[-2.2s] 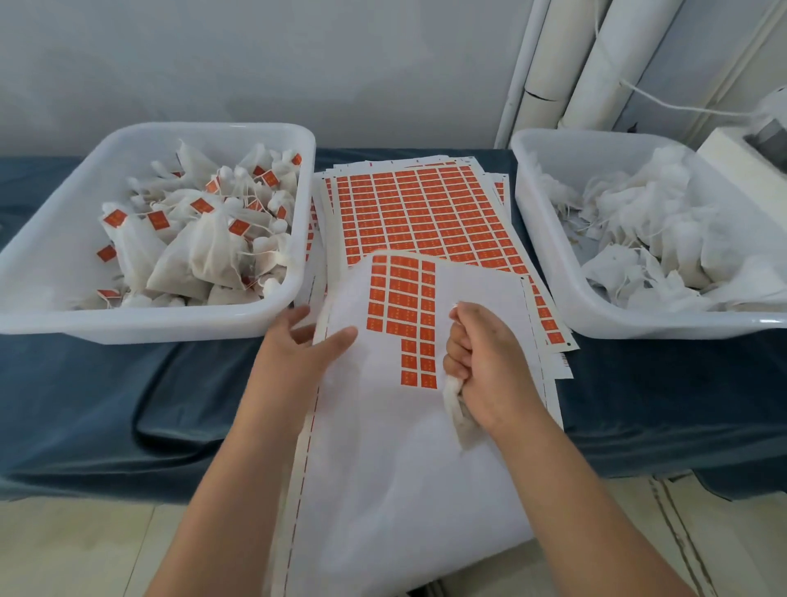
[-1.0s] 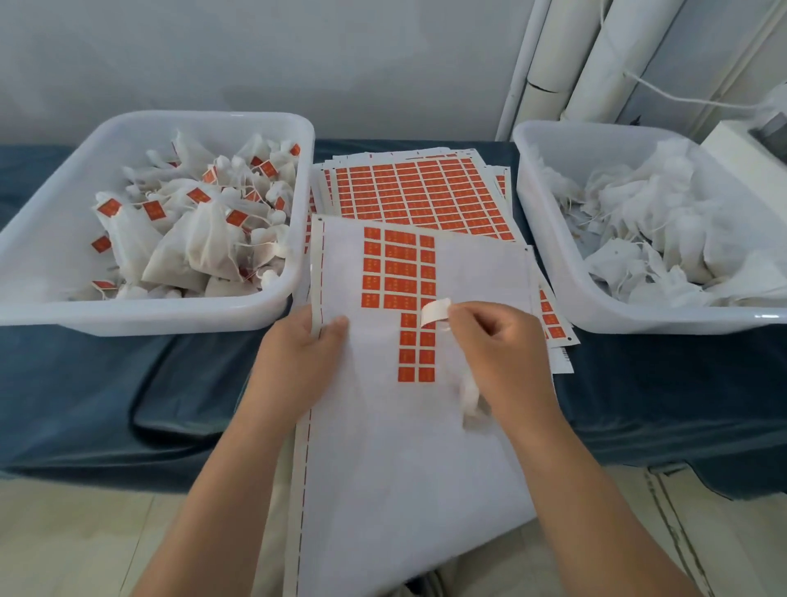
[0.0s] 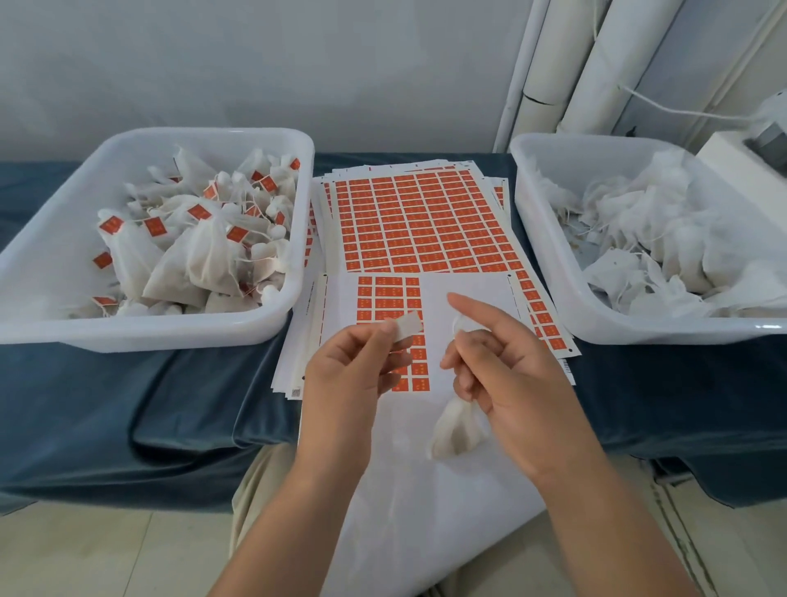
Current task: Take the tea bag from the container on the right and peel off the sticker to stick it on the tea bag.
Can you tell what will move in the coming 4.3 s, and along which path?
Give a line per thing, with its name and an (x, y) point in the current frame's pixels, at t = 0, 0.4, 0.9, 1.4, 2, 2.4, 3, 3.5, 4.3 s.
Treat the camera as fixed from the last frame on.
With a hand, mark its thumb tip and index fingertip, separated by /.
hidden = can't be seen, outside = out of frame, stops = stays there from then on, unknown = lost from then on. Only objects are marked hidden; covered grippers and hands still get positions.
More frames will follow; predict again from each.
white tea bag: (456, 427) (440, 406) (423, 416) (433, 414) (424, 422) (411, 433) (401, 432) (402, 423) (412, 429)
small orange sticker: (407, 325) (426, 333) (452, 356) (435, 353) (425, 359) (430, 375) (434, 374) (423, 355) (411, 360)
left hand: (385, 320)/(403, 329) (428, 334)/(454, 343) (428, 348)/(448, 368) (388, 323)/(438, 345) (416, 352)/(430, 357) (440, 366)/(433, 388) (424, 354)/(430, 382) (413, 352)/(426, 362) (404, 344)/(415, 362)
right hand: (455, 334)/(446, 296) (437, 323)/(439, 277) (446, 312)/(445, 275) (450, 315)/(447, 283) (442, 319)/(434, 293) (436, 327)/(431, 303) (435, 328)/(432, 307) (419, 353)/(418, 368) (415, 363)/(407, 377)

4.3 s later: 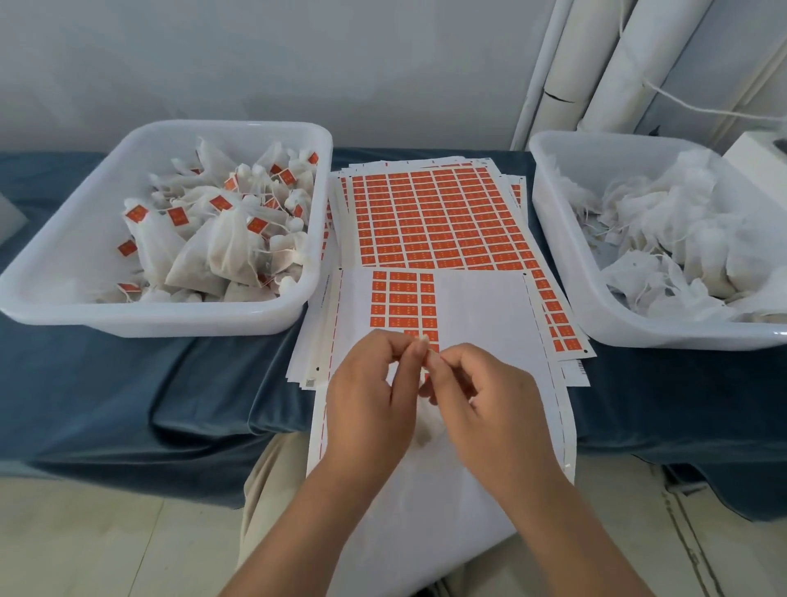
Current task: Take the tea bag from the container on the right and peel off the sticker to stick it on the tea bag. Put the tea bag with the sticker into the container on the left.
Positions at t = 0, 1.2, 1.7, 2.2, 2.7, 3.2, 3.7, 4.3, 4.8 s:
white tea bag: (424, 422) (225, 255) (215, 255) (204, 254) stops
white tea bag: hidden hidden hidden (639, 271) (617, 238) (446, 334) (436, 362) (414, 385) (485, 406)
small orange sticker: (425, 354) hidden hidden (217, 206) stops
left hand: (419, 338)/(429, 356) (255, 189)/(228, 193) (271, 174)/(279, 185) (350, 278)/(343, 281) (467, 344)/(478, 323) (472, 324)/(481, 318) (437, 319)/(463, 335) (446, 368)/(438, 405) (370, 306)/(395, 329)
right hand: (429, 357)/(420, 371) (630, 251)/(617, 264) (617, 286)/(622, 278) (658, 249)/(680, 278) (676, 207)/(643, 217) (533, 320)/(457, 322) (481, 342)/(479, 358) (499, 344)/(513, 380) (532, 302)/(525, 323)

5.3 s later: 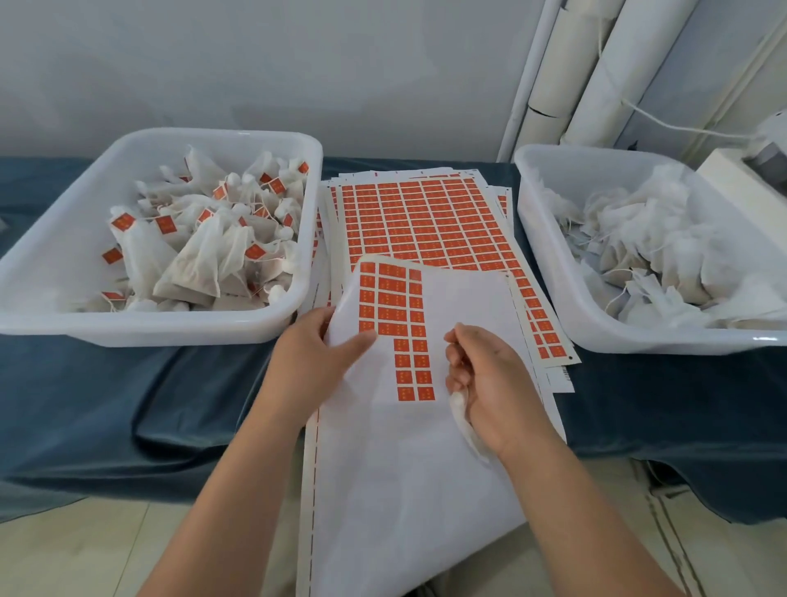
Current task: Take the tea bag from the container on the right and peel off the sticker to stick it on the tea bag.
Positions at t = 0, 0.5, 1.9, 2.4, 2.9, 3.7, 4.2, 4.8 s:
white backing sheet with a few orange stickers: (424, 425) (431, 423) (428, 435) (426, 432) (426, 444) stops
white tea bag: (467, 425) (446, 427) hidden hidden (469, 413) (429, 413) (444, 404) (443, 402)
small orange sticker: (375, 327) (375, 327) (390, 343) (406, 337) (443, 322) (426, 337) (439, 343) (450, 343)
left hand: (376, 325)/(355, 310) (390, 340)/(387, 332) (374, 345)/(394, 344) (363, 338)/(378, 343) (392, 333)/(363, 300) (404, 327)/(417, 336) (422, 328)/(432, 344) (436, 329)/(448, 344)
right hand: (457, 328)/(440, 345) (413, 323)/(404, 324) (392, 346)/(405, 370) (416, 341)/(418, 370) (461, 330)/(447, 360) (440, 346)/(454, 282) (446, 315)/(451, 275) (450, 316)/(452, 278)

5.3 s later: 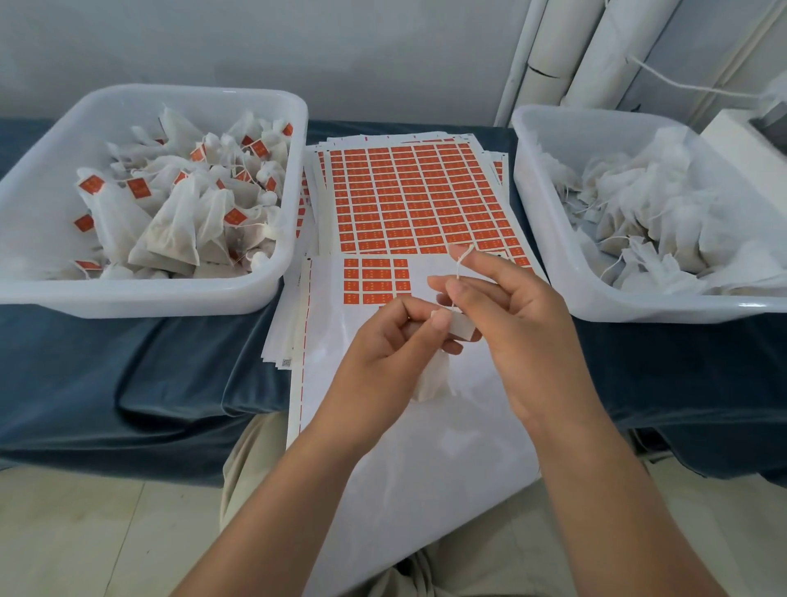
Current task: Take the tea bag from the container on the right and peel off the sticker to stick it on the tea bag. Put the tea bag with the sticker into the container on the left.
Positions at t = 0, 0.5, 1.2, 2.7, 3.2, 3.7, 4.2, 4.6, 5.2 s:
white tea bag: (433, 375) (418, 387) (408, 403) (378, 344) (117, 238) (105, 229) stops
white tea bag: hidden hidden hidden hidden hidden hidden (589, 242) (611, 214) (459, 340)
small orange sticker: (457, 324) (444, 332) (455, 357) hidden hidden (94, 180) stops
left hand: (445, 309)/(454, 324) (429, 307)/(447, 325) (457, 346)/(453, 346) (354, 268)/(366, 280) (133, 144)/(142, 162) (331, 159)/(331, 176) (442, 278)/(443, 296) (467, 289)/(465, 294) (445, 310)/(460, 338)
right hand: (455, 278)/(453, 249) (452, 284)/(448, 259) (444, 291)/(438, 264) (471, 318)/(428, 342) (432, 352)/(417, 371) (631, 221)/(628, 228) (581, 245)/(596, 253) (596, 192)/(628, 216) (491, 295)/(476, 314)

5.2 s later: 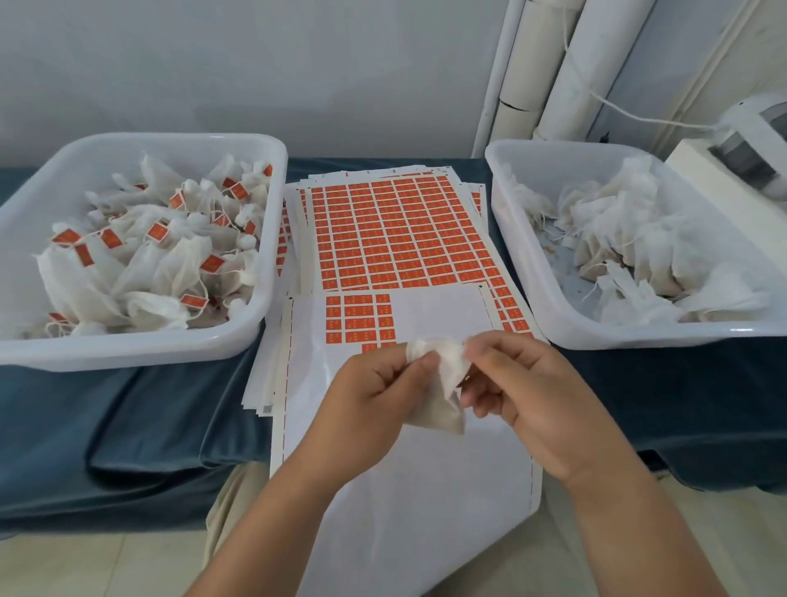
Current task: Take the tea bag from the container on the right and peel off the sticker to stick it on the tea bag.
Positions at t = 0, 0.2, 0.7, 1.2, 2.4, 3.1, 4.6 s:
white tea bag: (438, 384) (423, 397) (415, 407) (444, 412) (429, 421) hidden (425, 433)
left hand: (423, 353)/(439, 381) (406, 363)/(437, 370) (429, 384)/(440, 399) (377, 352)/(392, 356) (351, 327)/(318, 306) (358, 333)/(303, 291) (359, 340)/(302, 303)
right hand: (466, 339)/(453, 358) (468, 341)/(455, 362) (490, 341)/(464, 354) (517, 326)/(494, 343) (418, 325)/(416, 356) (346, 323)/(359, 313) (366, 326)/(359, 328)

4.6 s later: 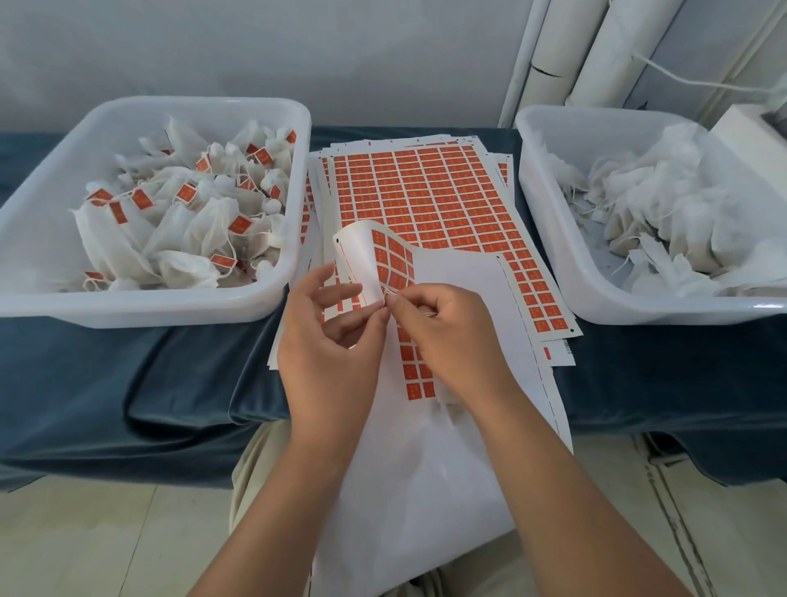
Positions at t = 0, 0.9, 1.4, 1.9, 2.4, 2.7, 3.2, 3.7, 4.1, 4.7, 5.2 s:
small orange sticker: (387, 289) (387, 289) (387, 289) (387, 289) (387, 289) (392, 296) (391, 299) (390, 297) (393, 300) (406, 296) (428, 294)
left hand: (386, 302)/(330, 263) (391, 312)/(347, 265) (399, 322)/(367, 270) (381, 301)/(363, 280) (391, 307)/(372, 291) (376, 300)/(361, 291) (381, 298)/(378, 314) (359, 290)/(365, 285) (366, 290)/(367, 271) (355, 288)/(340, 265) (401, 271)/(417, 295)
right hand: (392, 289)/(385, 292) (392, 297)/(384, 297) (394, 299)/(388, 302) (402, 296)/(396, 305) (411, 296)/(399, 302) (390, 290)/(389, 301) (390, 295)/(386, 303) (397, 293)/(391, 294) (391, 291)/(391, 293) (427, 283)/(418, 298) (456, 292)/(443, 294)

